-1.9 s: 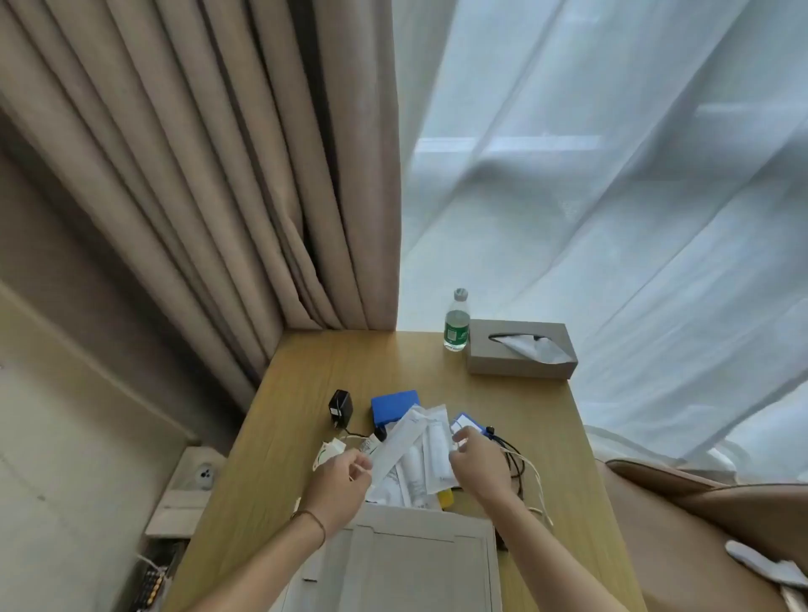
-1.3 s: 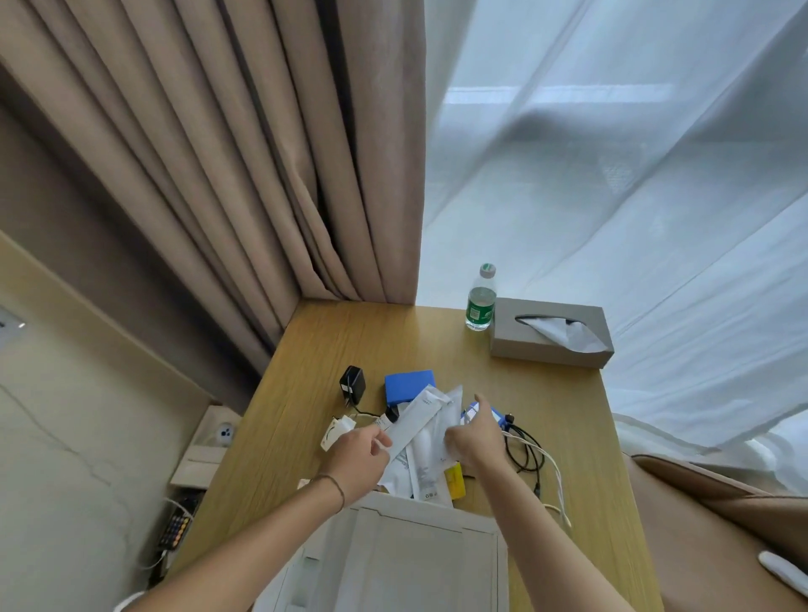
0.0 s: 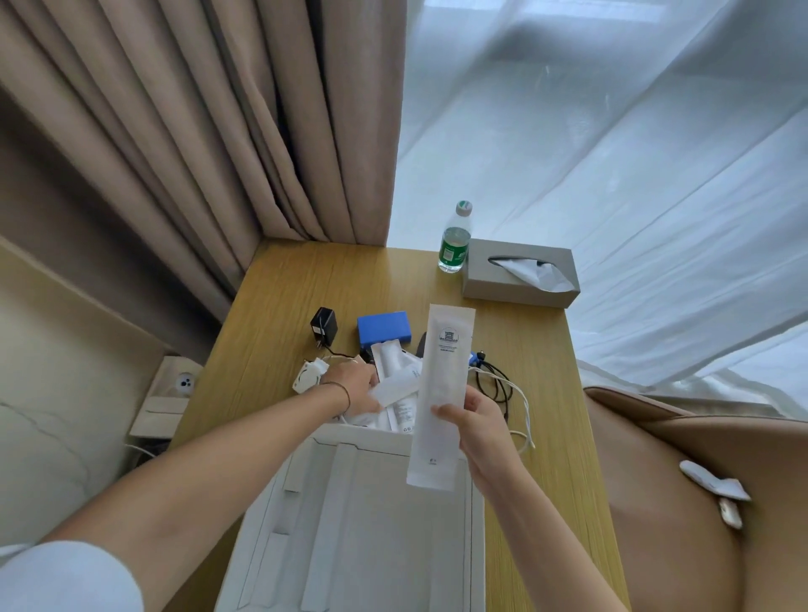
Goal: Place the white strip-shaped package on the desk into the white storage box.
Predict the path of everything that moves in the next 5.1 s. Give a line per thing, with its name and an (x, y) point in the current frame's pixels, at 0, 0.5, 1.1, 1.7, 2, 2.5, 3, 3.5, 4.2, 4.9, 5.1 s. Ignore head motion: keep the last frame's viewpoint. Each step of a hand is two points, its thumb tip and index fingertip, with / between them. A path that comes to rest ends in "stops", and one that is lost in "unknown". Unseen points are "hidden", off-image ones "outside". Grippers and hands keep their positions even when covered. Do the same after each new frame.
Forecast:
long white strip packet: (442, 396) (420, 448) (362, 535) (357, 534) (358, 532) (353, 543) stops
long white strip packet: (389, 391) (399, 360) (315, 350) (277, 438) (286, 486) (320, 552) (386, 539) (395, 537) (389, 539) stops
long white strip packet: (393, 372) (393, 372) (393, 372) (393, 372) (393, 372) (393, 372) (393, 372) (393, 372) (393, 372) (405, 377) (422, 365)
left hand: (379, 405)/(375, 386) (371, 379)/(370, 370) (312, 368)/(306, 364) (267, 438)/(270, 436) (282, 483)/(286, 476) (326, 546)/(332, 529) (386, 539)/(383, 513) (393, 529)/(379, 501) (373, 470)/(385, 461) (348, 417)/(360, 413) (355, 399)/(366, 396)
right hand: (433, 413)/(429, 394) (412, 466)/(409, 448) (373, 509)/(365, 507) (368, 521)/(365, 526) (363, 516)/(386, 523) (416, 489)/(415, 492) (412, 507)/(404, 500) (408, 505)/(396, 510) (421, 391)/(421, 401) (401, 382)/(407, 368) (415, 359)/(417, 356)

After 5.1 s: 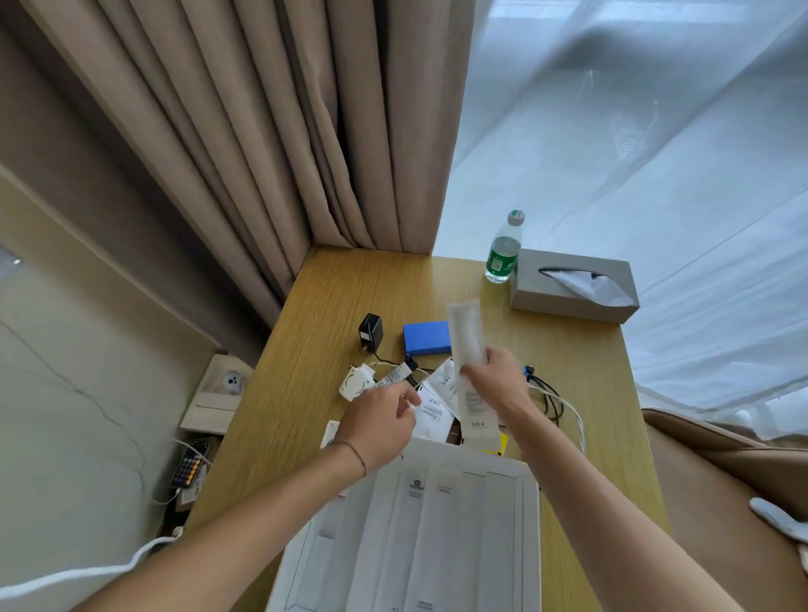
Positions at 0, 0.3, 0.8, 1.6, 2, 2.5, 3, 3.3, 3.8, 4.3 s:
long white strip packet: (473, 376) (510, 362) (487, 423) (468, 498) (457, 513) (465, 520) (479, 548) (470, 547) (467, 546) (458, 552)
small white sachet: (432, 414) (432, 414) (435, 423) (415, 396) (370, 487) (346, 512) (346, 515) (346, 518) (383, 538) (407, 579)
left hand: (407, 407)/(417, 404) (416, 402)/(422, 392) (449, 424)/(428, 375) (420, 392)/(418, 384) (379, 475)/(378, 463) (356, 498)/(358, 488) (357, 500)/(358, 490) (358, 502)/(357, 496) (394, 537)/(395, 499) (416, 557)/(424, 535)
right hand: (465, 370)/(467, 366) (505, 359)/(498, 357) (495, 406)/(484, 401) (466, 486)/(471, 505) (453, 510)/(457, 542) (468, 536)/(458, 541) (472, 544)/(465, 537) (457, 547)/(449, 555) (457, 542)/(457, 549) (457, 495)/(462, 510)

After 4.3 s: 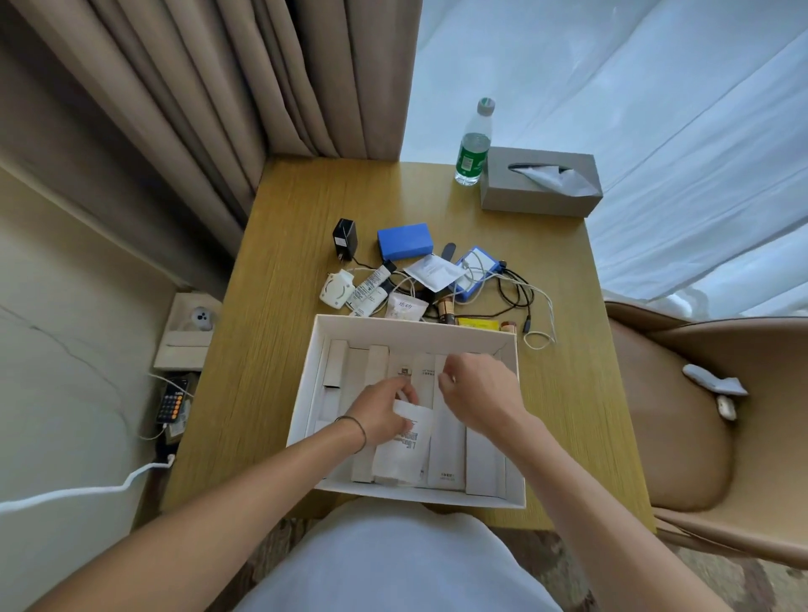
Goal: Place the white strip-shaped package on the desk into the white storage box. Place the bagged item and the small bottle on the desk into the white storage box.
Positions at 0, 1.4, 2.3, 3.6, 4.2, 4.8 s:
small white sachet: (434, 273) (434, 273) (422, 257) (455, 270) (416, 380) (405, 387)
tea packet with orange cup picture: (405, 308) (405, 308) (405, 308) (388, 266) (345, 302) (348, 336)
left hand: (410, 425)/(416, 406) (395, 290)/(403, 282) (394, 290)/(398, 290) (403, 236)/(374, 224) (354, 281)/(339, 259) (355, 334)/(348, 295)
right hand: (445, 365)/(450, 379) (444, 267)/(440, 273) (442, 265)/(431, 252) (463, 283)/(453, 283) (425, 383)/(421, 377) (413, 386)/(430, 393)

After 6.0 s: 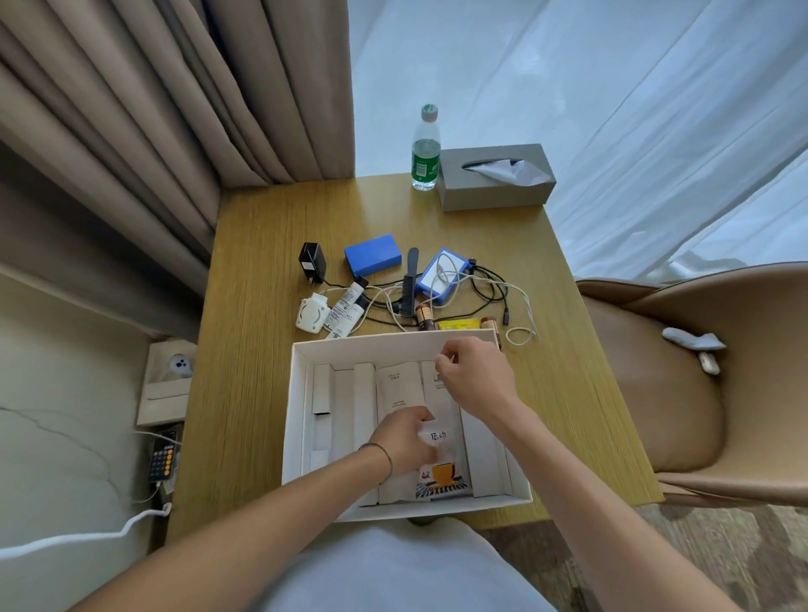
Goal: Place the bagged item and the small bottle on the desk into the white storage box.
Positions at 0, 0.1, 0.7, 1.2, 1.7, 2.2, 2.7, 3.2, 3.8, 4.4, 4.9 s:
yellow tea bag sachet: (458, 324) (458, 324) (458, 324) (458, 324) (448, 331) (453, 310) (429, 271) (427, 290) (452, 339) (432, 356) (419, 368)
small white tube with black cap: (345, 304) (345, 304) (345, 304) (345, 304) (345, 304) (345, 304) (356, 289) (358, 293) (353, 258) (332, 331) (335, 400)
left hand: (441, 450)/(433, 417) (440, 446)/(432, 418) (429, 408)/(427, 387) (383, 313)/(396, 306) (379, 301)/(392, 295) (392, 297)/(401, 295) (355, 290)/(358, 281) (367, 287)/(356, 281) (363, 248)/(351, 242) (340, 322)/(329, 315) (348, 377)/(337, 375)
right hand: (442, 353)/(440, 368) (442, 353)/(439, 367) (428, 347)/(429, 363) (459, 301)/(454, 309) (455, 341)/(448, 318) (453, 319)/(455, 309) (430, 256)/(430, 263) (426, 275)/(421, 284) (447, 329)/(441, 332) (439, 375)/(436, 388) (426, 376)/(426, 385)

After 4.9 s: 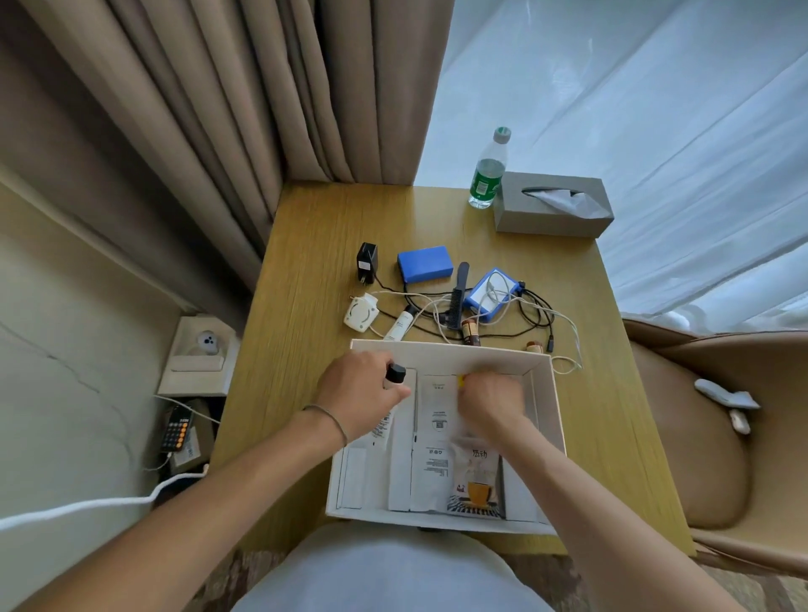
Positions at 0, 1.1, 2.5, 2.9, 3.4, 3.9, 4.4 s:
yellow tea bag sachet: (463, 382) hidden (478, 398) stops
small white tube with black cap: (386, 401) (374, 489) (375, 470) stops
small white tube with black cap: (400, 326) (400, 326) (379, 308) (463, 275) (520, 279) (523, 282) (498, 304)
small brown bottle with gold cap: (470, 332) (470, 332) (470, 332) (470, 332) (470, 332) (474, 342) (441, 311)
left hand: (406, 380)/(394, 378) (372, 447)/(379, 437) (363, 317)/(370, 328) (436, 310)/(440, 313) (477, 319)/(467, 309) (488, 324)/(473, 311) (440, 289)/(437, 290)
right hand: (471, 391)/(470, 400) (432, 385)/(428, 393) (388, 313)/(389, 309) (451, 274)/(455, 291) (508, 276)/(509, 297) (518, 281)/(506, 300) (497, 303)/(482, 313)

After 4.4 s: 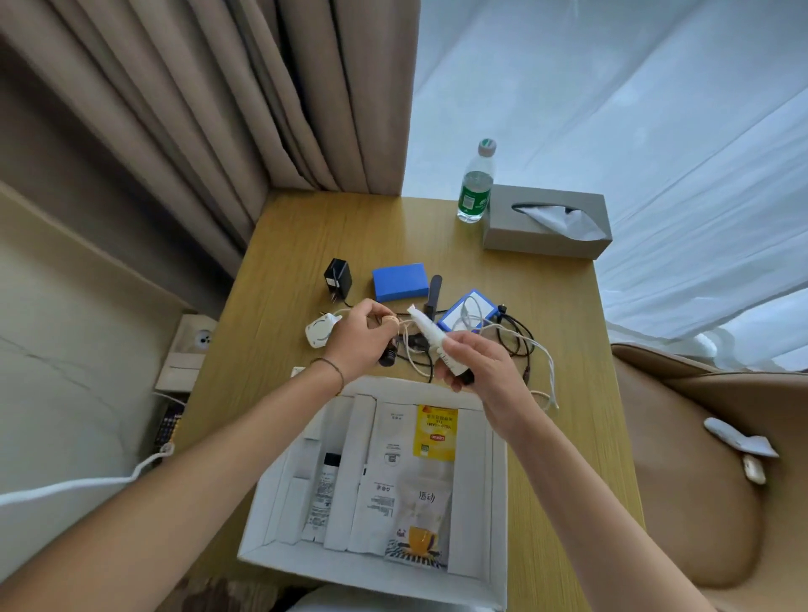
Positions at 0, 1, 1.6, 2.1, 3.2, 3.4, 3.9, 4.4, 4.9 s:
small white tube with black cap: (439, 343) (321, 484) (321, 500) stops
small brown bottle with gold cap: (388, 343) (248, 402) (289, 416) (342, 396) (341, 417) stops
small brown bottle with gold cap: (501, 391) (501, 391) (501, 391) (501, 391) (507, 406) (507, 403) (496, 360) (324, 433) (319, 424)
left hand: (393, 318)/(392, 317) (257, 371)/(258, 370) (295, 396)/(295, 392) (345, 398)/(341, 388) (352, 421)/(351, 406) (340, 405)/(346, 395) (299, 376)/(310, 371) (261, 378)/(272, 373) (235, 392)/(243, 388)
right hand: (441, 342)/(429, 350) (316, 469)/(326, 453) (329, 462)/(330, 462) (368, 442)/(357, 433) (511, 377)/(511, 378) (501, 380)/(508, 380) (493, 330)/(487, 332) (330, 411)/(356, 417) (338, 420)/(329, 422)

